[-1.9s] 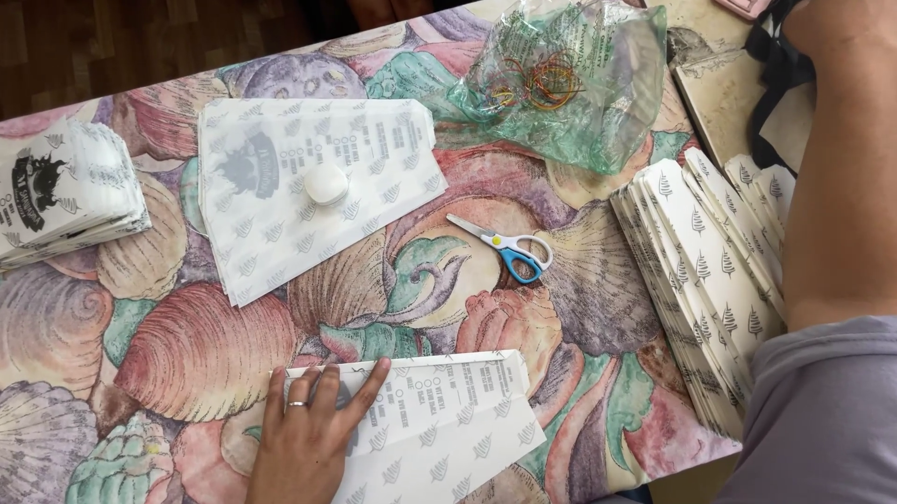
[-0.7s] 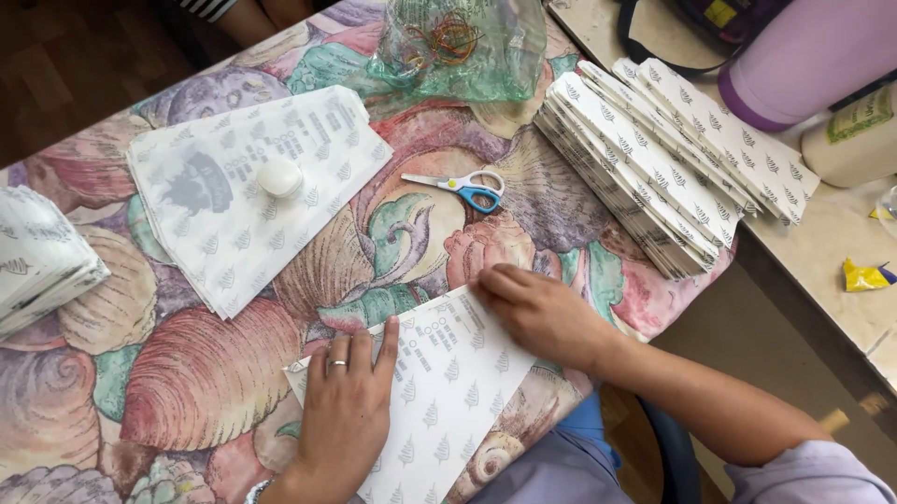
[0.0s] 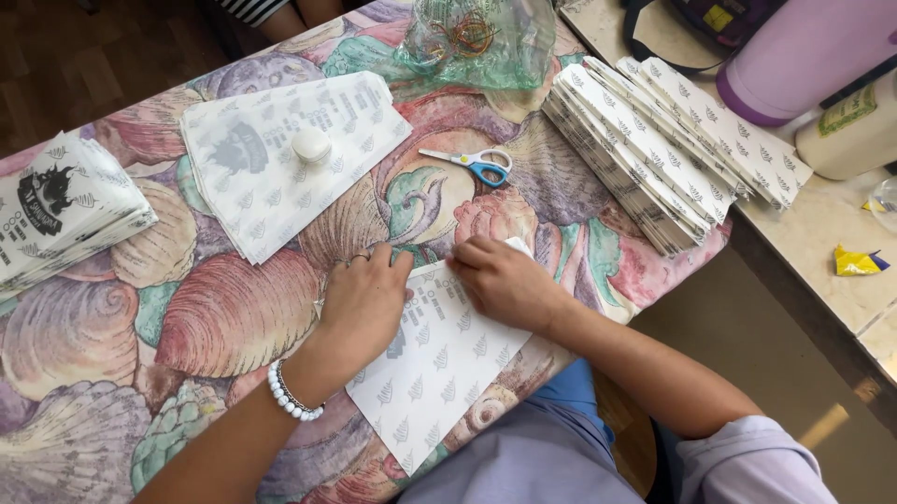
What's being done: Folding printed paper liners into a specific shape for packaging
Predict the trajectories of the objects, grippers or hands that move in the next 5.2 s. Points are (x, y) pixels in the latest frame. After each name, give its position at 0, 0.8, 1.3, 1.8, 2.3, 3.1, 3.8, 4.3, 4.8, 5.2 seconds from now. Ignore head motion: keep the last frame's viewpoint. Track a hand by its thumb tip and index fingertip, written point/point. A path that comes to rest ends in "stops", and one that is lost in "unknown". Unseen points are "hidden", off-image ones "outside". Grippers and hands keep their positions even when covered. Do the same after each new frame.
white printed paper liner: (432, 350) (441, 341) (455, 230) (426, 223) (494, 305) (463, 294) (469, 304) (461, 304) stops
left hand: (407, 296)/(402, 275) (392, 303)/(387, 277) (365, 289)/(361, 271) (361, 292)/(362, 282) (310, 338)/(305, 263) (363, 328)/(374, 312) (388, 368)/(388, 357) (386, 366)/(384, 361) (390, 370)/(390, 366) (391, 375)/(392, 367)
right hand: (465, 272)/(459, 271) (542, 243)/(542, 216) (474, 255)/(491, 223) (447, 254)/(465, 239) (490, 270)/(477, 247) (439, 384)/(417, 374) (443, 385)/(426, 377) (425, 357)/(425, 353) (453, 343)/(448, 346) (478, 331)/(471, 335)

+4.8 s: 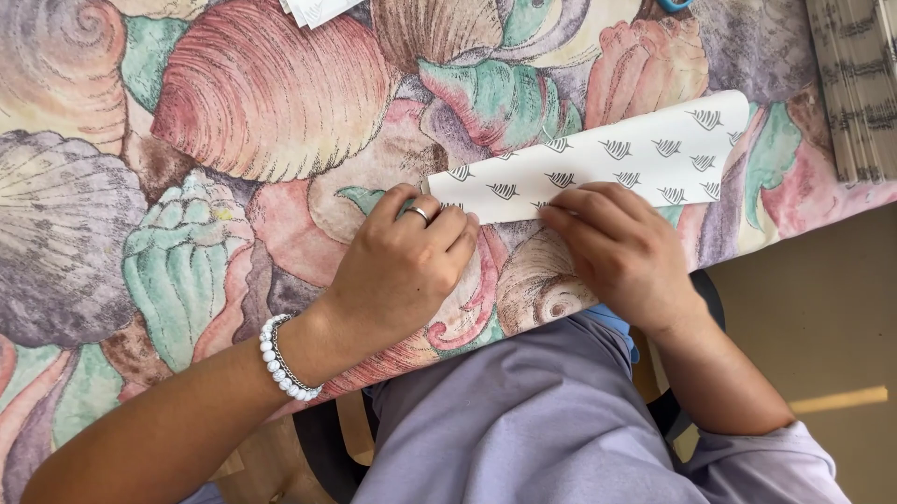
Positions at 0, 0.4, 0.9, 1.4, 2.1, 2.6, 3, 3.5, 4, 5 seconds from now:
left hand: (469, 228)/(468, 223) (468, 235)/(470, 226) (470, 233)/(471, 223) (465, 234)/(474, 228) (473, 234)/(473, 231) (481, 235)/(488, 220) (472, 236)/(480, 228) (468, 245)/(526, 215) (476, 240)/(524, 215) (463, 243)/(548, 216)
right hand: (561, 216)/(547, 218) (595, 209)/(578, 213) (622, 217)/(603, 207) (655, 211)/(636, 205) (597, 217)/(576, 208) (505, 210)/(498, 157) (663, 126)/(661, 100) (619, 216)/(599, 211) (659, 203)/(634, 205) (696, 206)/(673, 200)

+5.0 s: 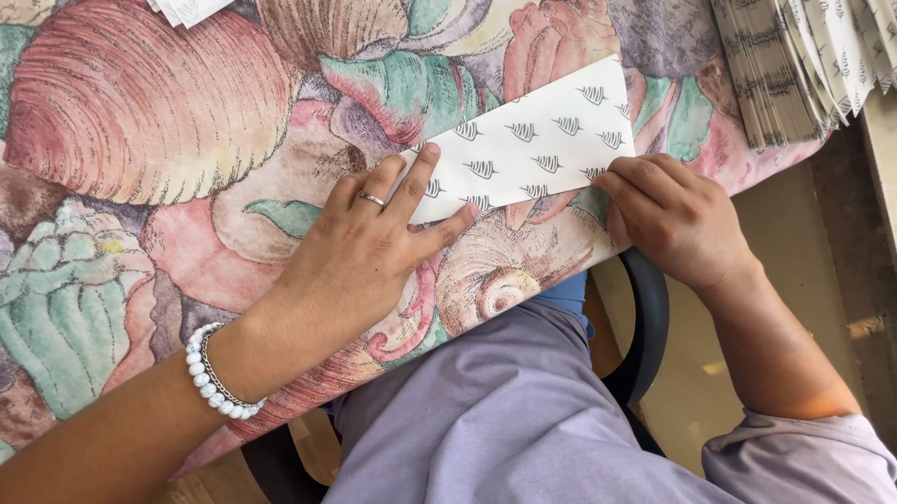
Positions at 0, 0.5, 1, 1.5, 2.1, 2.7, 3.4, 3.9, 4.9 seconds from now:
white printed paper liner: (512, 151) (490, 152) (513, 148) (522, 149) (585, 188) (701, 220) outside outside hidden
white printed paper liner: (191, 10) (191, 10) (191, 10) (191, 10) (191, 10) (191, 10) (191, 10) (191, 10) outside
left hand: (392, 244)/(474, 207) (393, 244)/(467, 210) (393, 235)/(467, 205) (415, 188)/(404, 157) (434, 234)/(437, 217) (481, 216)/(488, 202) outside outside outside
right hand: (619, 183)/(598, 178) (514, 146)/(505, 117) (556, 187)/(547, 185) (548, 191)/(542, 191) (701, 197)/(696, 178) (727, 183)/(713, 198) outside outside outside

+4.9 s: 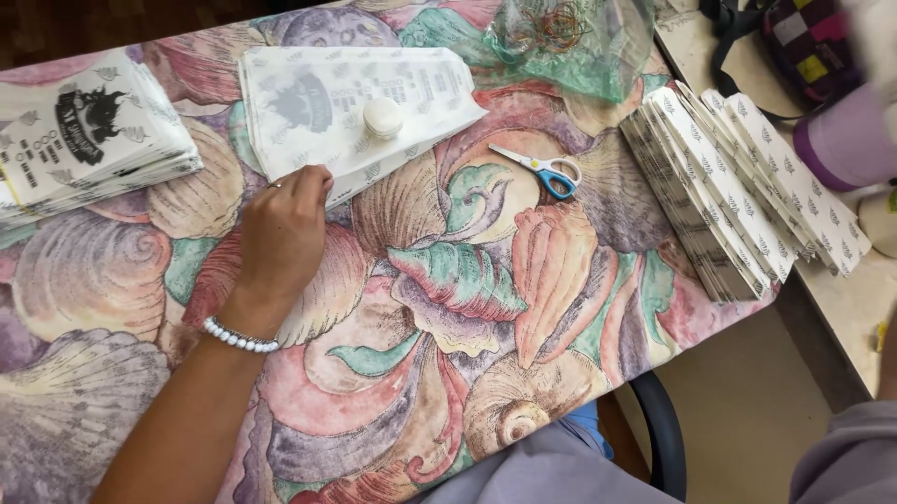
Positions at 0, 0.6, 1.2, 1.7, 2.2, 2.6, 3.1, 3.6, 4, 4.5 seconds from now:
white printed paper liner: (353, 115) (356, 103) (361, 99) (363, 111) (362, 106) (360, 150) (288, 220) (280, 243) (322, 212) (333, 205)
small white jar: (383, 119) (383, 119) (383, 119) (383, 119) (383, 119) (389, 135) (364, 107) stops
left hand: (330, 184)/(329, 183) (325, 169)/(314, 152) (323, 206)/(322, 207) (320, 194)/(326, 184) (254, 146)/(242, 144) (273, 166)/(247, 160) (162, 259)/(151, 240) (159, 304)/(142, 272) (207, 276)/(191, 237) (204, 283)/(200, 260)
right hand: (845, 60)/(843, 28) (348, 163)/(324, 144) (358, 143)/(360, 133) (358, 156)/(342, 135) (358, 157)/(344, 159) (362, 169)/(367, 116) (358, 132)/(363, 101) (388, 242)/(384, 144) (440, 225)/(434, 134) (445, 221)/(474, 120)

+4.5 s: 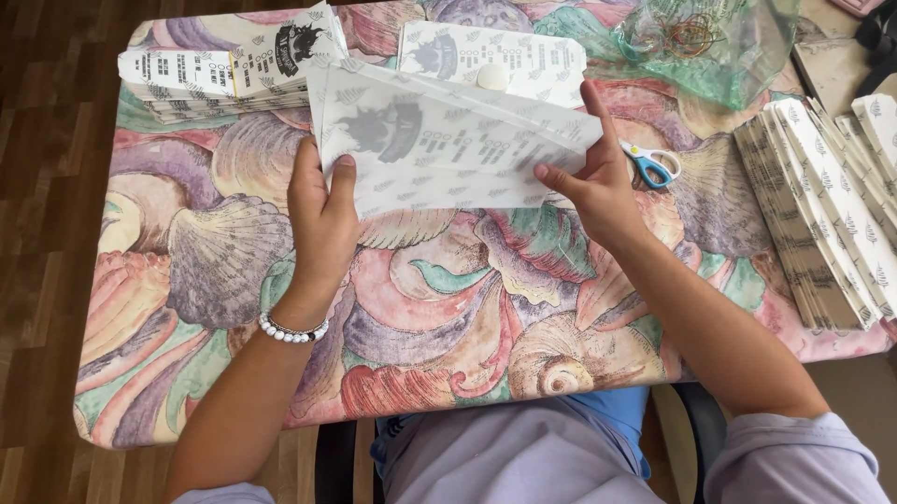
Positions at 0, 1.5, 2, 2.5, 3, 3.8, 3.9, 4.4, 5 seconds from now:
white printed paper liner: (446, 143) (437, 149) (449, 159) (449, 151) (443, 142) (445, 183) (465, 236) (500, 275) (498, 278)
left hand: (346, 158)/(348, 141) (329, 169)/(338, 164) (346, 179)/(355, 169) (341, 177)/(350, 167) (348, 172)/(350, 170) (353, 205)/(356, 223) (362, 242)/(362, 247) (438, 206)/(435, 198) (433, 208)/(428, 207)
right hand: (537, 169)/(584, 87) (534, 176)/(558, 120) (531, 174)/(550, 139) (525, 180)/(541, 146) (559, 114)/(588, 44) (487, 105)/(485, 116) (498, 143)/(496, 154) (492, 206)/(491, 203) (493, 203)/(493, 203)

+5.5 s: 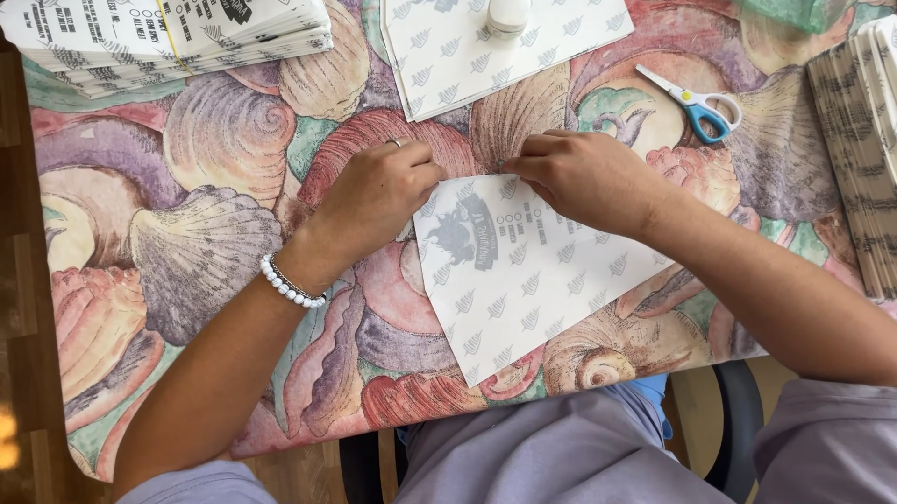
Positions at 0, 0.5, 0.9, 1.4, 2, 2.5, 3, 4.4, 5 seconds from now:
left hand: (433, 183)/(427, 191) (445, 189)/(445, 187) (444, 192)/(438, 199) (434, 210)/(456, 191) (457, 227)/(479, 185) (457, 233)/(492, 188) (466, 229)/(506, 189) (462, 228)/(500, 186) (461, 227)/(487, 186)
right hand: (521, 176)/(514, 175) (522, 189)/(505, 188) (519, 188)/(489, 190) (525, 188)/(491, 192) (604, 176)/(586, 172) (614, 195)/(572, 189) (608, 192)/(561, 185) (622, 197)/(616, 200) (594, 205)/(582, 196)

